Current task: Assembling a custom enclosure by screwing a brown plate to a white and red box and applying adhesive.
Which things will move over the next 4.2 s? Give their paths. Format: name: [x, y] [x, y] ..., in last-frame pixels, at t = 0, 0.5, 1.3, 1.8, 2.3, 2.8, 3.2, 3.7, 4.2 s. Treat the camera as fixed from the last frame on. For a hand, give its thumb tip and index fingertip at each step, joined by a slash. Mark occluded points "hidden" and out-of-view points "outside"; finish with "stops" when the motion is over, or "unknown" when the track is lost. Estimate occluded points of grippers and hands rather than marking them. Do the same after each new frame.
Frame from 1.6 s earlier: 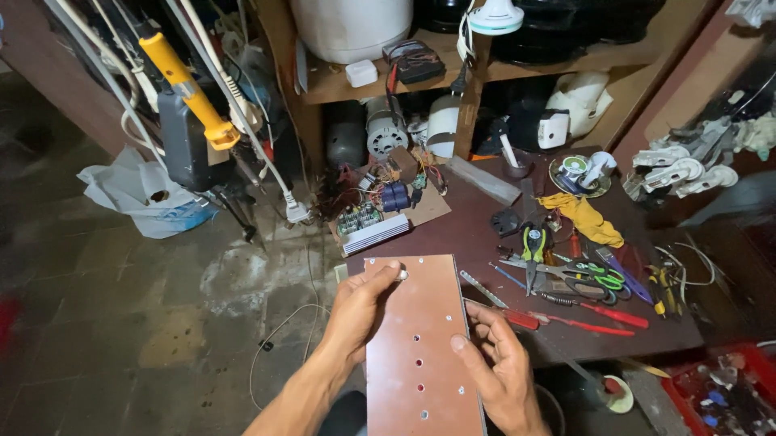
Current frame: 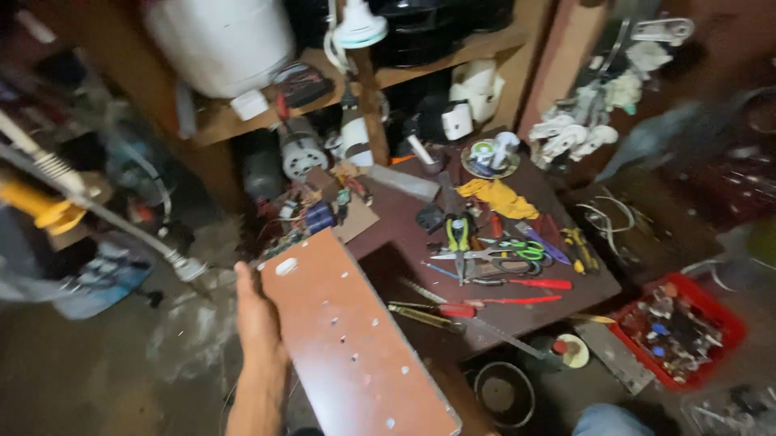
small white glue bottle: [504, 149] [502, 147] [523, 248] outside [489, 399] [495, 382] [479, 373] [509, 390] [535, 408]
small white conical cap: hidden hidden hidden hidden [474, 294] [466, 313] stops
white wrapper scrap: hidden hidden hidden hidden [499, 384] [498, 355] [508, 312] [512, 291] [512, 291]
left hand: [245, 259]/[277, 266] [208, 330]/[252, 323] unknown
right hand: [404, 390]/[403, 382] [501, 161]/[512, 152] [536, 237]/[538, 213] [521, 425]/[513, 414] [473, 296]/[467, 288] [501, 357]/[496, 354] [527, 295]/[522, 297] [528, 301]/[527, 273] [533, 413]/[546, 386]

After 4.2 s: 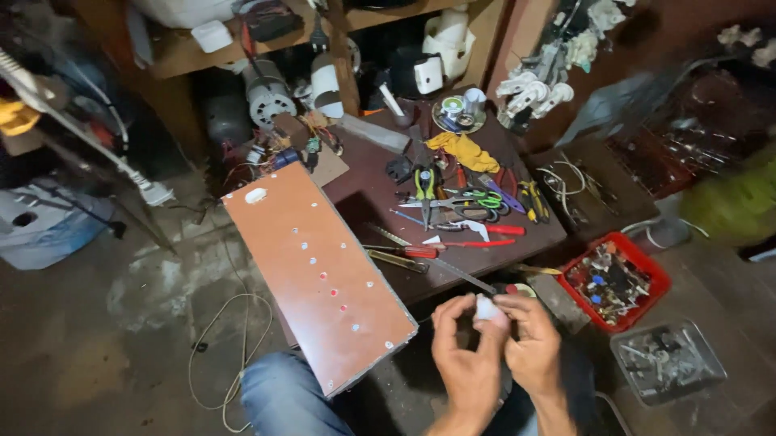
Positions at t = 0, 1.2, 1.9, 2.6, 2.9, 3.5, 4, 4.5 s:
box with brown drilled plate: [319, 279] [357, 307] [412, 339] [469, 344] [470, 343] [471, 343] [469, 342] [466, 340]
small white glue bottle: [487, 311] [500, 257] [623, 330] [620, 333] [617, 330] [617, 327] [624, 324] [630, 325]
left hand: [495, 319]/[476, 300] [313, 281]/[327, 265] [426, 290]/[401, 321] [466, 309]/[449, 334] [467, 308]/[450, 334] [469, 310]/[452, 335] [466, 307]/[444, 332] [466, 315]/[449, 338]
right hand: [486, 323]/[498, 301] [489, 286]/[511, 256] [638, 344]/[634, 322] [631, 351]/[631, 324] [627, 349]/[626, 324] [627, 343]/[629, 318] [641, 337]/[633, 315] [646, 343]/[640, 316]

